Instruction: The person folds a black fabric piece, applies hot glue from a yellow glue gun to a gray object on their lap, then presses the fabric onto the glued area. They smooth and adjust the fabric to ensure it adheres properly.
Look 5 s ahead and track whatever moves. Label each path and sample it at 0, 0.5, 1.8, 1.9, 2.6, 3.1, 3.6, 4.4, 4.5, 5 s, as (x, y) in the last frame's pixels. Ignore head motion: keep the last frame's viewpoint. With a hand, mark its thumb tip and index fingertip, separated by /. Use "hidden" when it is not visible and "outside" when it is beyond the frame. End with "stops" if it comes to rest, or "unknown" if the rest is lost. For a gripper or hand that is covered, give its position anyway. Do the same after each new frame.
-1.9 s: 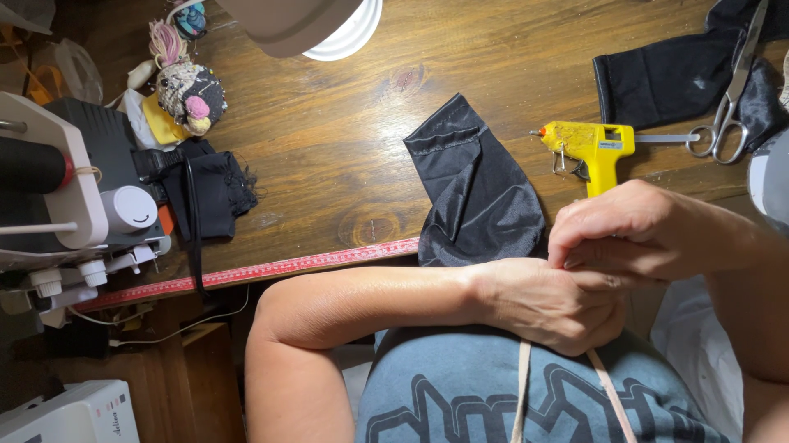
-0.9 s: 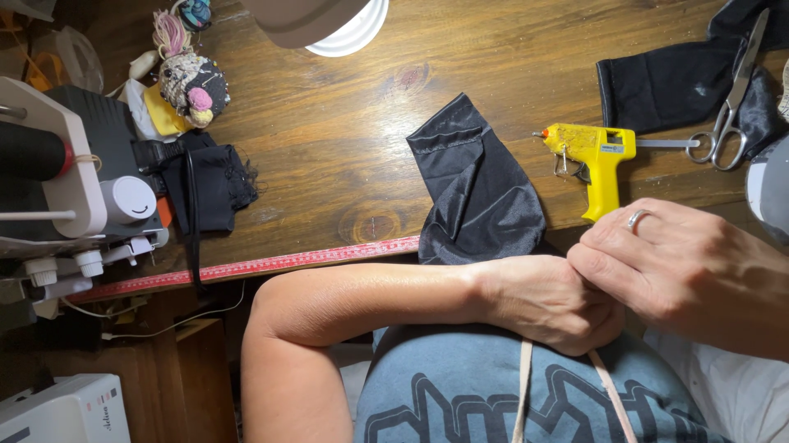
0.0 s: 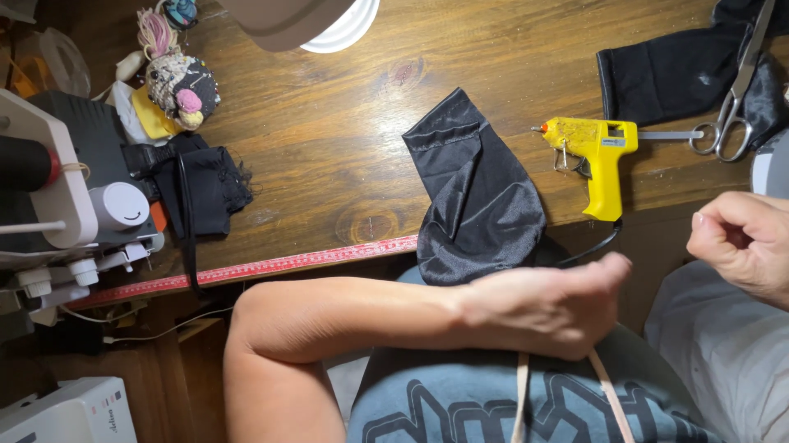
black satin fabric piece: (475, 191) (484, 187) (472, 197) (469, 196) (467, 205) (455, 261) (435, 317) (417, 155) (427, 153) (413, 177)
gray and white sneaker: hidden hidden (491, 283) (483, 279) (482, 287) (461, 337) (338, 329) (339, 126) (346, 122) (330, 143)
left hand: (586, 300)/(588, 292) (492, 280)/(490, 258) (483, 291)/(463, 255) (477, 292)/(457, 256) (476, 301)/(449, 269) (455, 353)/(420, 309) (462, 403)/(461, 367) (423, 160)/(384, 122) (434, 148)/(395, 115) (336, 191)/(330, 182)
right hand: (699, 224)/(700, 240) (557, 280)/(541, 261) (514, 280)/(509, 238) (505, 279)/(500, 239) (582, 197)/(607, 162) (590, 191)/(614, 162) (592, 184)/(617, 163) (549, 213)/(572, 197) (505, 239)/(518, 212) (481, 223)/(482, 200)

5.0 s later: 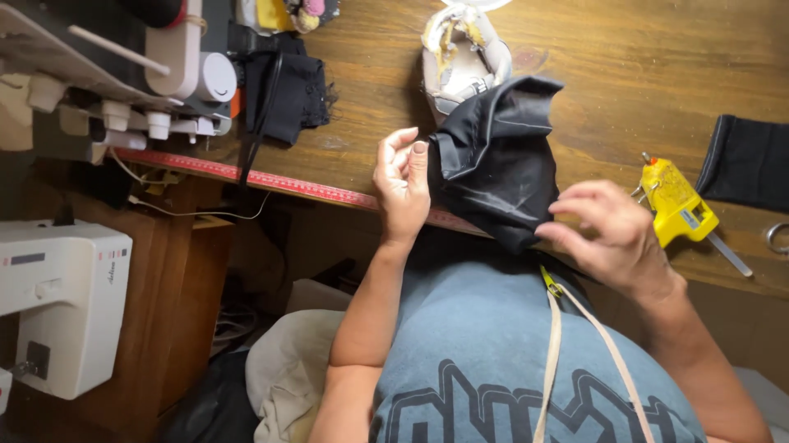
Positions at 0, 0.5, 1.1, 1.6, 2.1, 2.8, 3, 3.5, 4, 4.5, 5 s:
black satin fabric piece: (497, 164) (504, 174) (507, 180) (492, 198) (494, 171) (493, 159) stops
gray and white sneaker: (471, 86) (471, 86) (471, 86) (471, 86) (471, 86) (471, 86) (471, 86) (447, 53) (455, 51) (441, 60) (438, 59)
left hand: (420, 148)/(416, 136) (451, 187)/(469, 151) (520, 179)/(468, 134) (421, 169)/(419, 138) (413, 155)/(425, 135) (423, 108)/(437, 84) (503, 137)/(473, 47) (512, 76)/(482, 78) (449, 110)/(465, 81) (432, 108)/(435, 116) (453, 102)/(464, 87)
right hand: (542, 231)/(553, 210) (529, 99)/(518, 91) (536, 116)/(541, 107) (599, 128)/(584, 120) (585, 83)/(577, 71) (542, 34)/(536, 21) (521, 33)/(515, 20) (523, 104)/(523, 86) (511, 99)/(505, 75) (513, 86)/(517, 54) (493, 77)/(501, 43)

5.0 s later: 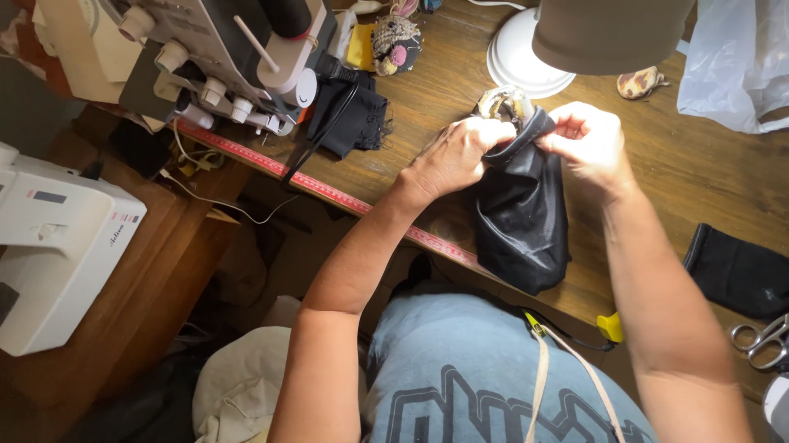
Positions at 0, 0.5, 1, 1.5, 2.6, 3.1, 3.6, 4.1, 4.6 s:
black satin fabric piece: (521, 203) (524, 197) (528, 185) (532, 181) (535, 182) (529, 185) (529, 187) (527, 186) (524, 177)
gray and white sneaker: (503, 113) (507, 111) (523, 102) (520, 91) (519, 102) (508, 106) (505, 107) (504, 107) (545, 97)
left hand: (498, 153)/(511, 143) (505, 173)/(496, 144) (510, 134)/(507, 107) (522, 131)/(521, 95) (535, 128)/(525, 112) (518, 175)/(511, 141) (530, 168)/(507, 141) (511, 153)/(497, 149) (509, 184)/(499, 162)
right hand: (532, 143)/(543, 120) (557, 203)/(573, 182) (520, 271)/(565, 228) (514, 274)/(557, 232) (480, 255)/(510, 200) (484, 255)/(513, 210) (492, 285)/(519, 232) (493, 279)/(522, 225) (494, 243)/(517, 198)

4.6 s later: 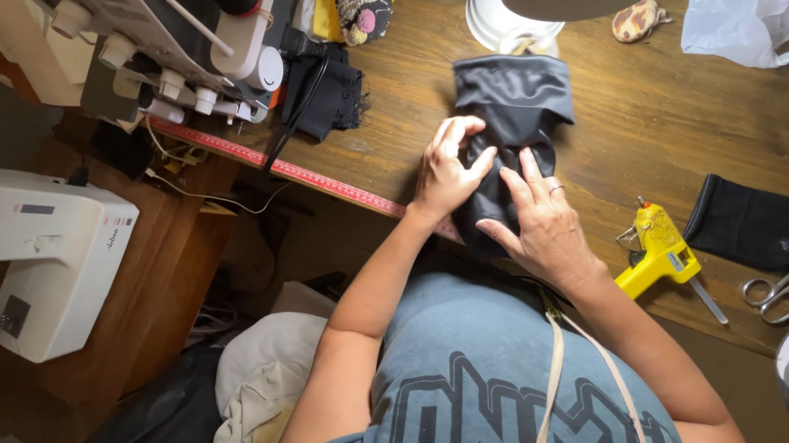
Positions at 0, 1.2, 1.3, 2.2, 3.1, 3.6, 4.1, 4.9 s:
black satin fabric piece: (508, 145) (508, 143) (508, 143) (510, 144) (502, 132) (531, 146) (527, 140) (523, 143)
gray and white sneaker: (528, 52) (565, 44) (567, 43) (575, 49) (554, 108) (592, 60) (595, 58) (581, 112)
left hand: (495, 153)/(482, 130) (495, 245)/(440, 184) (487, 250)/(440, 196) (462, 241)/(462, 227) (447, 220)/(451, 199) (454, 236)/(471, 211) (493, 229)/(447, 181) (486, 228)/(457, 207)
right hand: (483, 218)/(503, 168) (575, 92)/(602, 68) (578, 88)/(608, 63) (512, 226)/(543, 187) (521, 203)/(531, 175) (537, 214)/(548, 190) (591, 112)/(638, 68) (591, 72)/(602, 57)

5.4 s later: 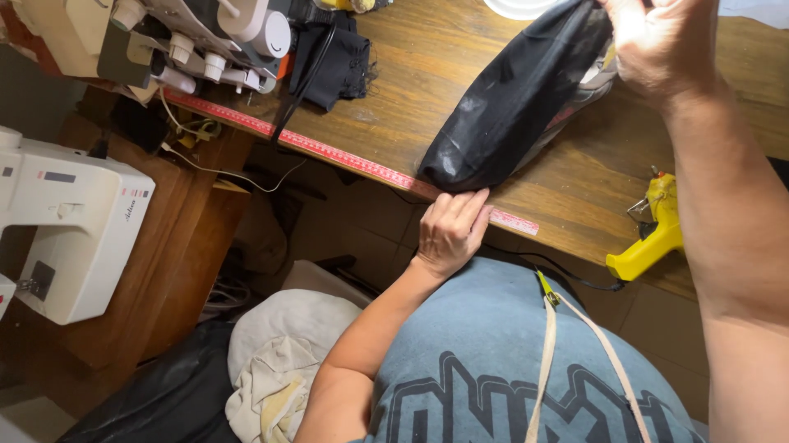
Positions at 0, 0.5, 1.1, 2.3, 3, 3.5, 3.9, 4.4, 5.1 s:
black satin fabric piece: (526, 102) (527, 98) (541, 98) (534, 101) (536, 101) (538, 99) (536, 97) (536, 76) (519, 65)
gray and white sneaker: (573, 98) (573, 98) (573, 98) hidden hidden hidden hidden (576, 87) (567, 48)
left hand: (488, 205)/(487, 190) (490, 205)/(492, 182) (487, 208)/(487, 187) (456, 194)/(458, 182) (448, 194)/(452, 146) (464, 183)/(458, 141) (479, 182)/(461, 123) (490, 168)/(479, 109) (530, 136)/(481, 113)

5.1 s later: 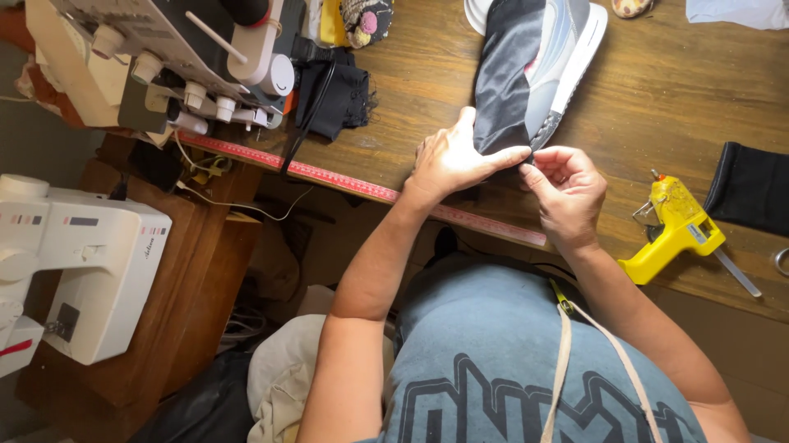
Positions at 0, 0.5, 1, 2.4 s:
left hand: (524, 153)/(476, 133) (470, 169)/(467, 158) (485, 178)/(482, 179) (511, 158)/(516, 152)
right hand: (524, 166)/(539, 154) (523, 160)/(537, 151) (526, 156)/(535, 149) (521, 156)/(537, 137)

